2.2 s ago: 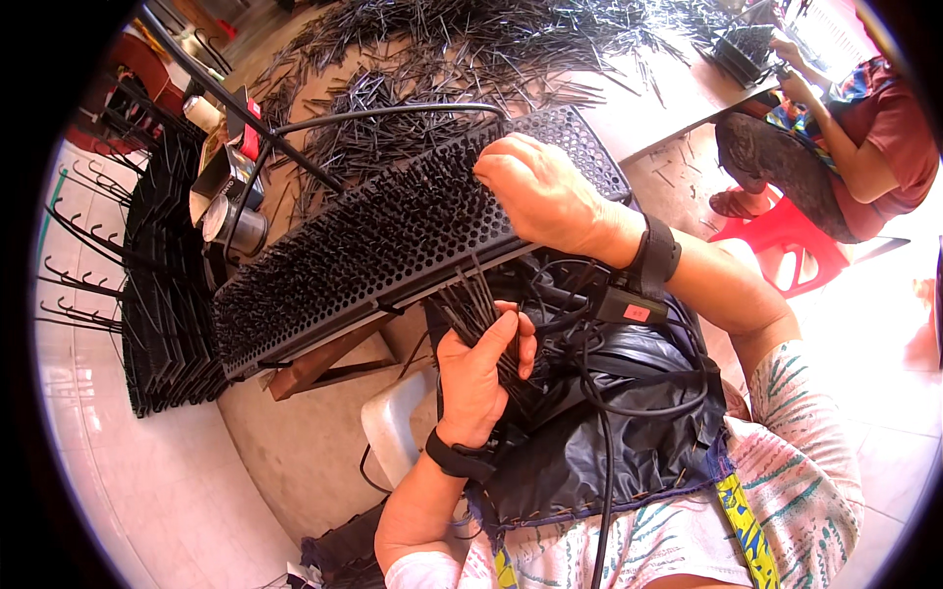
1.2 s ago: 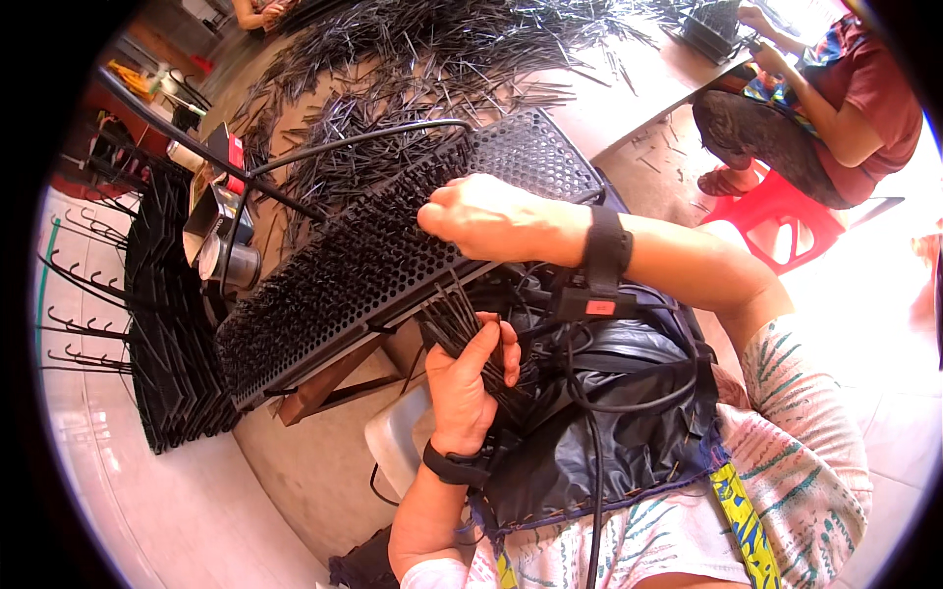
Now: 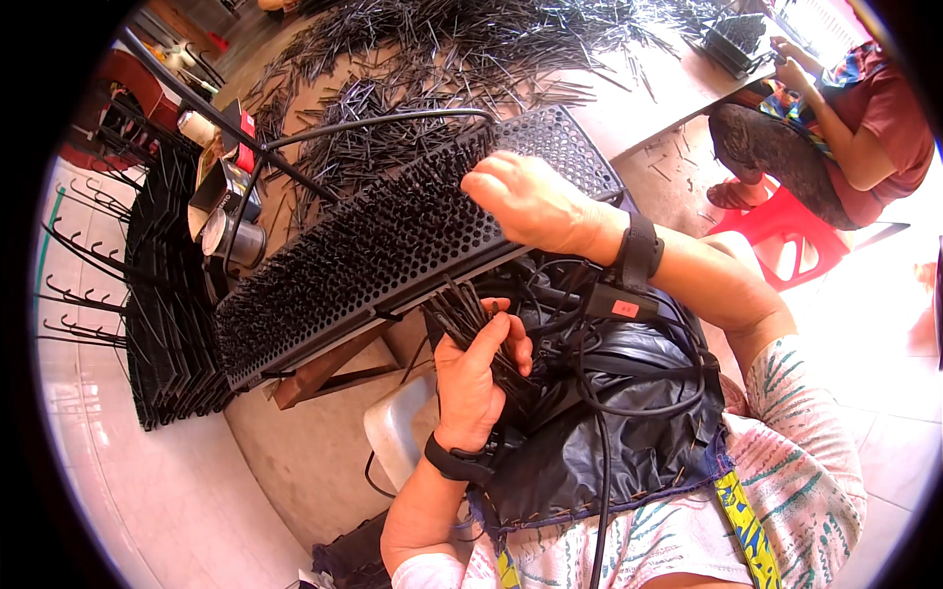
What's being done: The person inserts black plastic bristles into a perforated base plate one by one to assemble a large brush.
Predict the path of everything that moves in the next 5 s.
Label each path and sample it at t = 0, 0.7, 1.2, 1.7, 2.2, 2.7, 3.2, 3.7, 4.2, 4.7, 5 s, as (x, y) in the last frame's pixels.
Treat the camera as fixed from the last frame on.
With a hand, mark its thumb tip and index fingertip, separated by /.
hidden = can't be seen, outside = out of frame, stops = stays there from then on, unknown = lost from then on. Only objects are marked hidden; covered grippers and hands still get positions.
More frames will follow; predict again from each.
bundle of black plastic bristles: (483, 342) (486, 340) (484, 338) (484, 337) (488, 337) (493, 329) (492, 329) (494, 327) (496, 325) (491, 325) (489, 326)
single black plastic bristle: hidden (504, 279) (481, 205) (456, 205) hidden hidden hidden hidden hidden hidden hidden
single black plastic bristle: hidden hidden hidden hidden hidden (508, 239) (487, 204) (483, 199) hidden hidden hidden
left hand: (504, 320)/(503, 308) (509, 317)/(513, 313) (509, 318)/(512, 316) (507, 313)/(510, 315) (518, 324)/(521, 321) (523, 322)/(529, 319) (522, 323)/(527, 321) (522, 321)/(528, 320) (530, 321)/(535, 320) (525, 319)/(531, 318) (521, 319)/(527, 319)
right hand: (497, 205)/(470, 189) (517, 247)/(517, 249) (488, 186)/(491, 179) (466, 209)/(469, 201) (473, 286)/(477, 271) (520, 188)/(519, 199) (494, 182)/(493, 165) (492, 199)/(489, 184) (497, 216)/(476, 196) (501, 234)/(454, 198) (501, 239)/(475, 207)

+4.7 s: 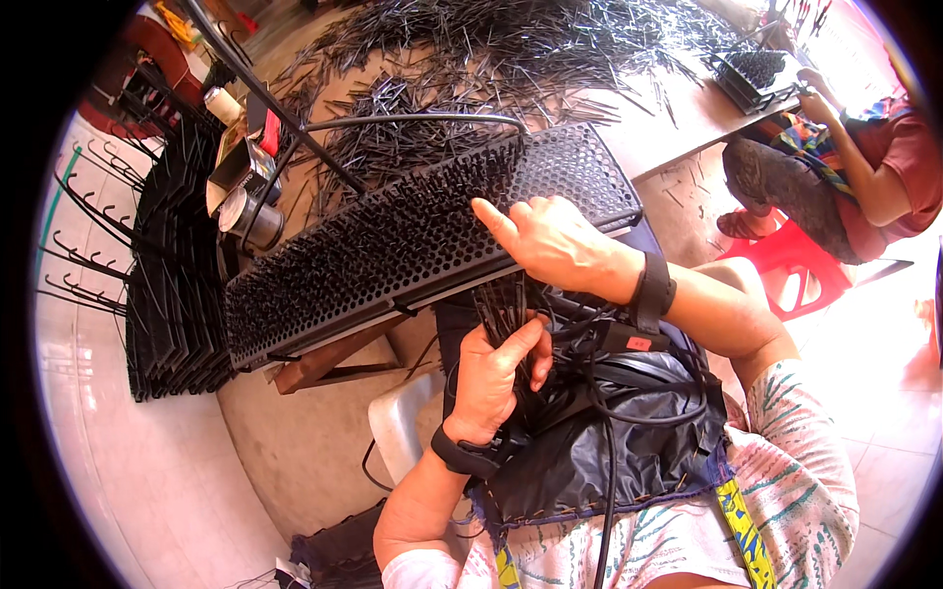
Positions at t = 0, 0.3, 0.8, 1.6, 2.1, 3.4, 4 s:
single black plastic bristle: hidden hidden (530, 274) (494, 228) hidden hidden hidden
left hand: (541, 327)/(545, 327) (537, 327)/(541, 328) (533, 321)/(541, 324) (518, 312)/(525, 316) (517, 315)/(523, 316) (519, 324)/(522, 315) (532, 329)/(540, 325)
right hand: (522, 243)/(481, 204) (523, 248)/(502, 214) (555, 229)/(555, 238) (504, 226)/(510, 219) (491, 250)/(500, 231) (500, 232)/(507, 226) (524, 293)/(523, 286)

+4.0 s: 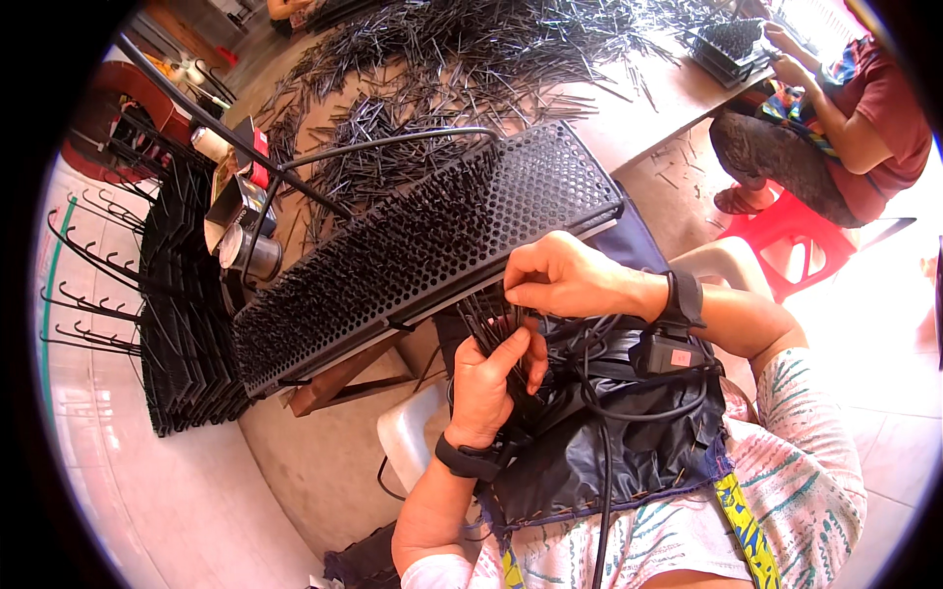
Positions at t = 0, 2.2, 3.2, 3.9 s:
right hand: (513, 297)/(513, 290) (509, 214)/(509, 205) (500, 243)/(499, 225) (523, 188)/(523, 183)

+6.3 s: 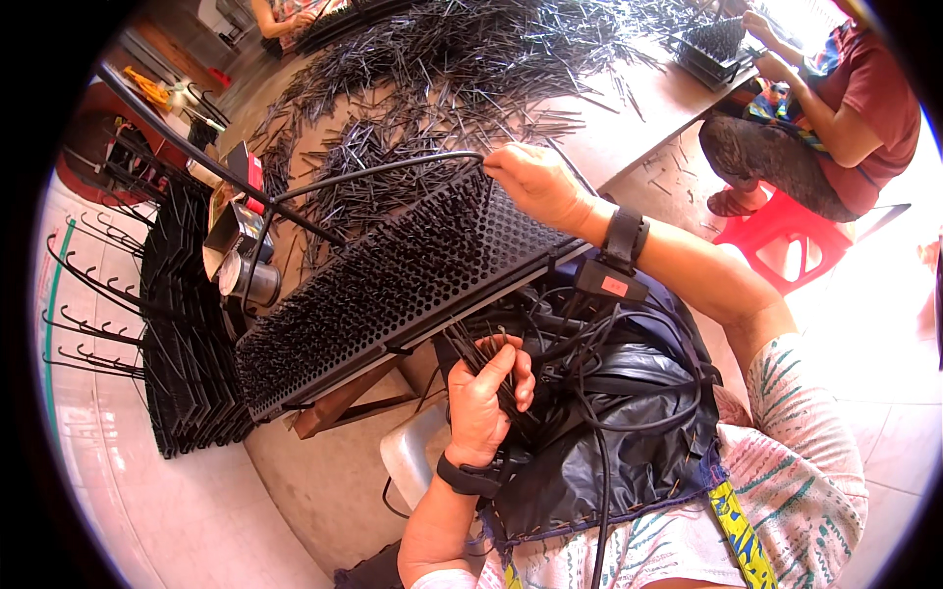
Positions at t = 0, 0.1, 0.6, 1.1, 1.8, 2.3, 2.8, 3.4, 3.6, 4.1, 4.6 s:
bundle of black plastic bristles: (489, 367) (490, 367) (487, 368) (493, 369) (492, 367) (487, 368) (487, 368) (496, 361) (499, 363) (476, 367) (424, 348)
single black plastic bristle: hidden hidden hidden hidden (519, 177) (489, 184) hidden hidden hidden hidden hidden
left hand: (508, 348)/(517, 345) (508, 348)/(516, 345) (509, 349)/(518, 346) (518, 352)/(526, 354) (516, 353)/(527, 347) (509, 350)/(520, 347) (509, 351)/(518, 347) (515, 339)/(525, 335) (518, 338)/(528, 335) (488, 335)/(499, 331) (413, 300)/(432, 289)
right hand: (493, 170)/(491, 163) (489, 175)/(483, 170) (488, 224)/(482, 201) (513, 332)/(512, 323) (534, 149)/(537, 148) (494, 163)/(500, 160) (472, 182)/(484, 175) (584, 172)/(579, 174) (591, 187)/(586, 198) (596, 218)/(595, 219) (593, 254)/(578, 233)

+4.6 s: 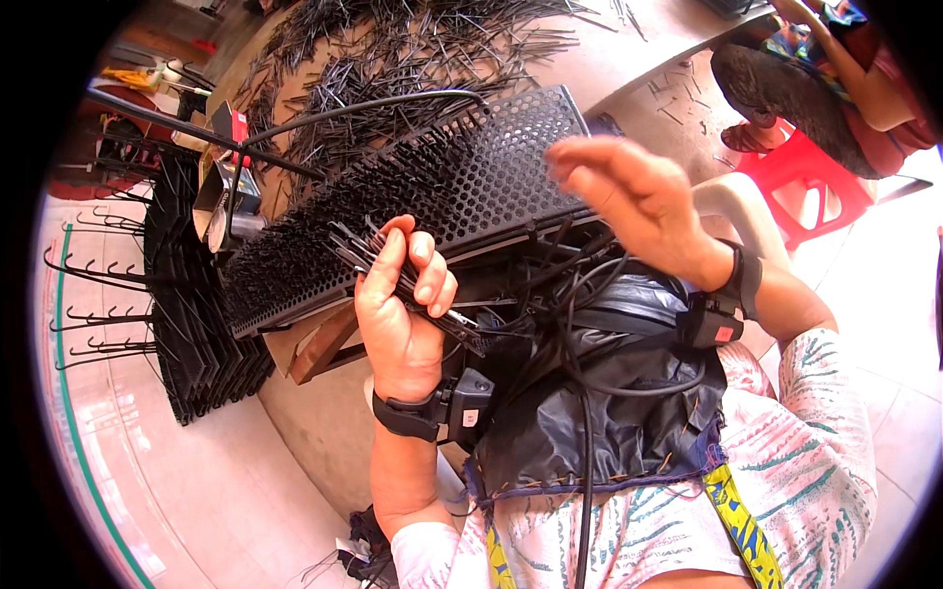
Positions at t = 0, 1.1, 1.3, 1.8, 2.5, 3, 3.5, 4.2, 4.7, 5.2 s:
bundle of black plastic bristles: (401, 283) (387, 319) (391, 315) (391, 298) (457, 253) (444, 271) (440, 274) (499, 277) (494, 277) (487, 285)
single black plastic bristle: hidden hidden hidden hidden hidden (491, 247) (483, 244) (523, 110) (493, 107) hidden
left hand: (388, 233)/(407, 219) (364, 274)/(371, 265) (366, 271)/(375, 265) (361, 250)/(370, 239) (474, 209)/(466, 192) (469, 237)/(465, 229) (462, 244)/(454, 238) (509, 251)/(522, 243) (513, 261)/(523, 258) (518, 268)/(515, 262)
right hand: (585, 176)/(568, 153) (534, 338)/(530, 316) (543, 328)/(535, 318) (489, 245)/(495, 268) (506, 217)/(508, 232) (509, 270)/(530, 292) (524, 282)/(514, 259) (532, 86)/(531, 77) (489, 82)/(488, 71) (481, 109)/(481, 105)

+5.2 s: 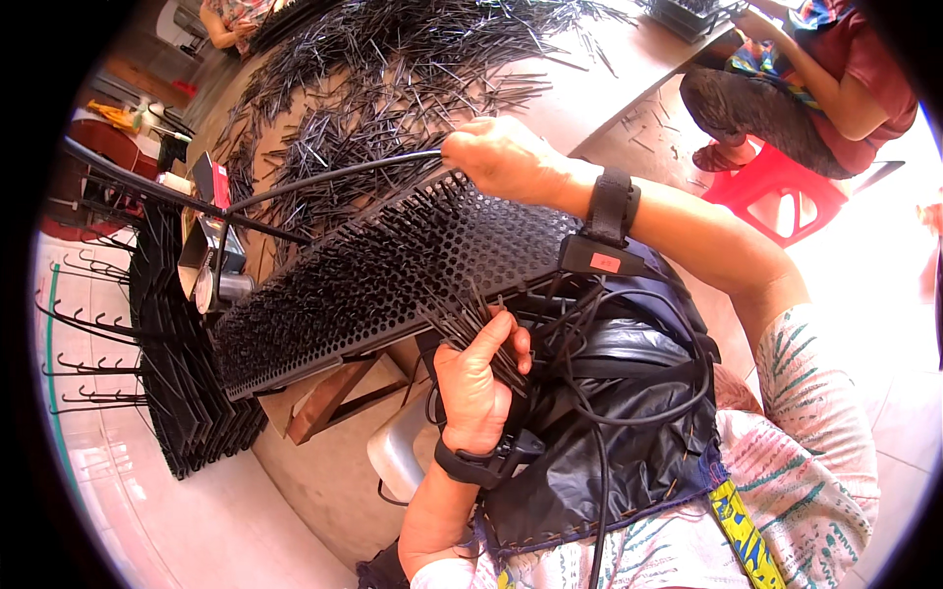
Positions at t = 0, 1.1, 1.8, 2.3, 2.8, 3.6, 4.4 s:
single black plastic bristle: hidden (459, 175) (454, 198) hidden hidden hidden hidden
single black plastic bristle: hidden hidden hidden (524, 247) (481, 159) hidden hidden
right hand: (459, 163)/(459, 158) (463, 146)/(459, 138) (484, 208)/(473, 195) (529, 212)/(526, 201) (484, 133)/(481, 120) (508, 288)/(502, 271) (461, 165)/(460, 154)

